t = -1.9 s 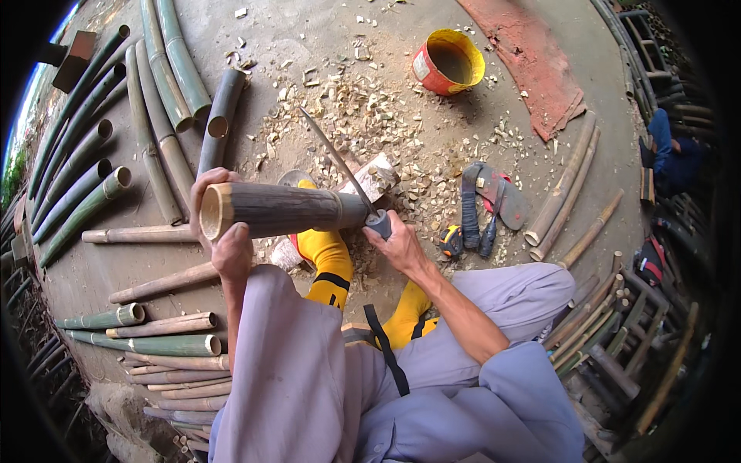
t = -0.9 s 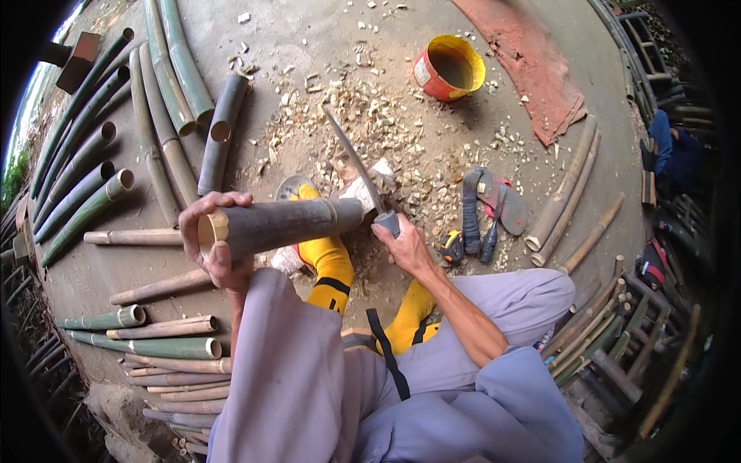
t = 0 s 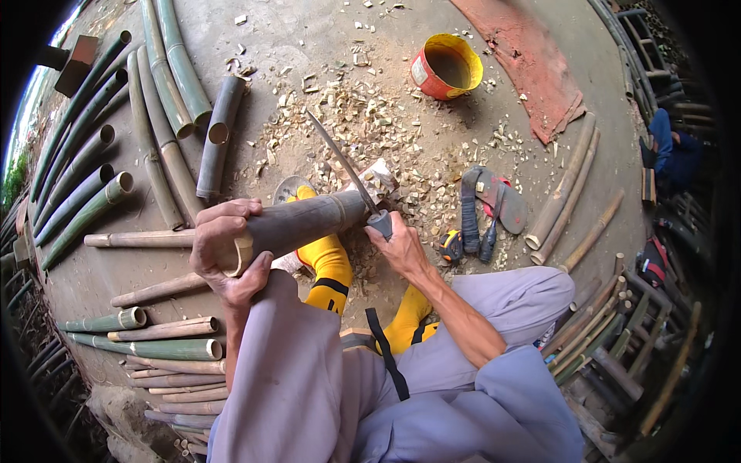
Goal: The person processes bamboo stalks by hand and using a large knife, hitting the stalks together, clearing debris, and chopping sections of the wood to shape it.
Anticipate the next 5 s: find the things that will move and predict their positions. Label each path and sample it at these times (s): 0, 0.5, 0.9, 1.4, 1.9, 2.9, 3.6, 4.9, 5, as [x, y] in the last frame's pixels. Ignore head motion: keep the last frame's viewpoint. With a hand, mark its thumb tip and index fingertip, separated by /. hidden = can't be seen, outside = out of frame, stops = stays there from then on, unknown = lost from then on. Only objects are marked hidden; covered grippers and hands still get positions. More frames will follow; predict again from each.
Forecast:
large knife with grey handle: [350, 172] [356, 160] [355, 166] [356, 146] [375, 129] [367, 161] [367, 169] [361, 166] [361, 160]
grey bamboo section with node and trimmed end: [295, 226] [290, 239] [289, 241] [286, 241] [288, 244] [279, 251] [230, 161] stops
grey bamboo tube with round side hole: [219, 135] [219, 135] [219, 135] [219, 135] [219, 135] [219, 135] [219, 135] [278, 203] [281, 204]
left hand: [261, 256]/[235, 223] [261, 286]/[244, 262] [260, 296]/[252, 283] [244, 305]/[244, 297] [257, 311]/[262, 312] [255, 318]/[256, 321] [213, 214]/[205, 209] [239, 193]/[214, 163] [243, 193]/[219, 165]
right hand: [368, 229]/[383, 219] [374, 229]/[386, 221] [373, 230]/[386, 224] [368, 227]/[382, 219] [371, 226]/[387, 216] [381, 219]/[392, 218] [378, 224]/[389, 222] [376, 239]/[393, 214] [376, 240]/[394, 214]

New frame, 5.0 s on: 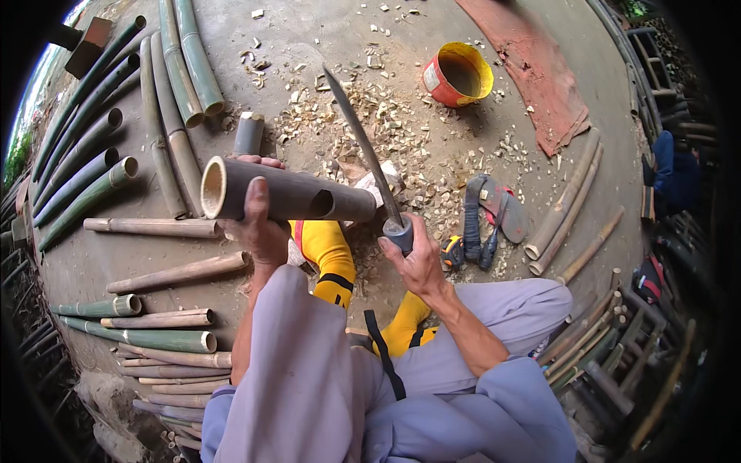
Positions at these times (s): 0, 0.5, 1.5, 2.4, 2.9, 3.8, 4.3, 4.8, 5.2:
large knife with grey handle: [372, 160] [371, 153] [370, 172] [388, 209] [388, 197] [366, 177] [380, 184] [380, 169] [381, 167]
grey bamboo tube with round side hole: [292, 197] [303, 195] [311, 185] [327, 182] [316, 183] [278, 192] [307, 181] [302, 179] [301, 179]
left hand: [255, 183]/[231, 155] [288, 179]/[255, 147] [341, 190]/[313, 145] [358, 193]/[317, 142] [349, 192]/[301, 143] [264, 168]/[250, 149] [329, 160]/[287, 140] [318, 162]/[285, 143] [309, 156]/[280, 140]
right hand: [382, 241]/[401, 215] [377, 237]/[396, 221] [377, 229]/[390, 227] [382, 229]/[393, 222] [380, 231]/[393, 226] [373, 230]/[388, 219] [382, 228]/[394, 220] stops

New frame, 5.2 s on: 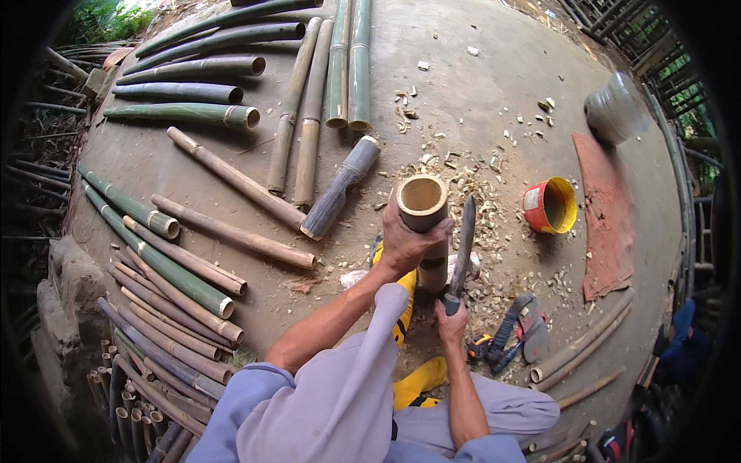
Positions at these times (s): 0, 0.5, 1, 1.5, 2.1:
large knife with grey handle: [464, 253] [459, 269] [459, 263] stops
grey bamboo section with node and trimmed end: [339, 188] [339, 188] [345, 181] [355, 186] [365, 179]
grey bamboo tube with round side hole: [427, 233] [398, 250] [414, 263] [416, 287] [406, 296]
left hand: [447, 221]/[426, 194] [358, 184]/[380, 188] [330, 227]/[313, 201] [346, 203]/[366, 208] [364, 204]/[380, 210]
right hand: [437, 302]/[446, 303] [459, 305]/[471, 286] [424, 320]/[431, 305] [431, 344]/[441, 325] [422, 353]/[435, 334]

